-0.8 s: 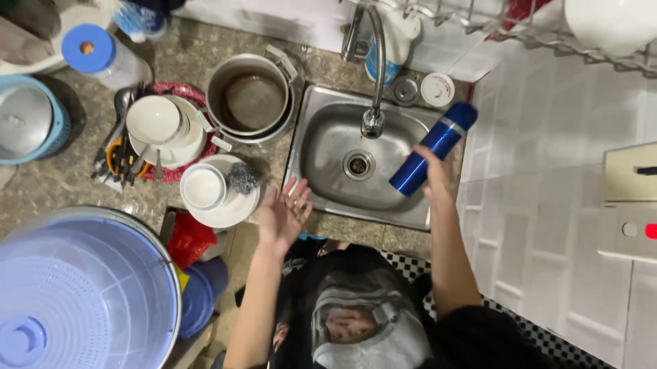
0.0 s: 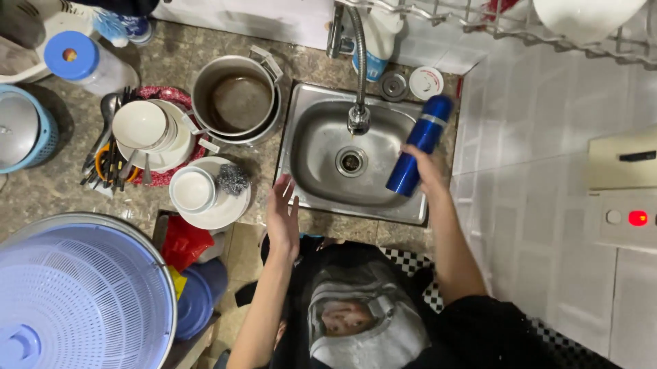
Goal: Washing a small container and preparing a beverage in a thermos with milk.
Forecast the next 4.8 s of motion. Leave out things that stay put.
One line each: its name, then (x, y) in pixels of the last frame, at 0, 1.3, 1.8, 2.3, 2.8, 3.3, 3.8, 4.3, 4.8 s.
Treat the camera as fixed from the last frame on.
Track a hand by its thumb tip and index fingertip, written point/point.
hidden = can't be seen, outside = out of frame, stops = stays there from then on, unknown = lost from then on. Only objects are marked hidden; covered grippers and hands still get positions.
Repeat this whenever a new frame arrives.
blue metal thermos: (420, 146) (428, 129) (430, 119) (485, 134) (425, 156) (421, 151) (426, 135) (426, 144) (434, 136)
left hand: (268, 191)/(283, 176) (249, 194)/(269, 182) (252, 197)/(272, 184) (245, 199)/(265, 185) (239, 202)/(261, 190) (232, 207)/(253, 192) (235, 208)/(256, 192) (239, 206)/(260, 192) (239, 205)/(261, 190)
right hand: (402, 148)/(409, 143) (402, 127)/(421, 117) (403, 124)/(439, 107) (447, 123)/(475, 111) (393, 165)/(416, 142) (406, 152)/(424, 147) (406, 133)/(433, 121) (429, 132)/(426, 129) (410, 137)/(437, 119)

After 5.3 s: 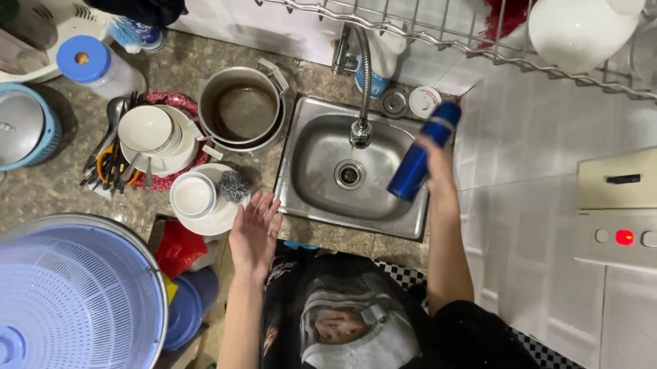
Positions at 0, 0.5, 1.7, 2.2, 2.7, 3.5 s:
blue metal thermos: (424, 151) (437, 149) (407, 161) (407, 179) (439, 150) (363, 176)
left hand: (240, 206)/(261, 194) (239, 209)/(261, 196) (397, 223)/(381, 167) (388, 235)/(377, 174) (280, 207)/(275, 179) (162, 205)/(174, 184)
right hand: (426, 135)/(425, 136) (415, 140)/(438, 132) (419, 148)/(407, 142) (390, 196)/(407, 163) (413, 142)/(450, 130) (338, 174)/(367, 161)

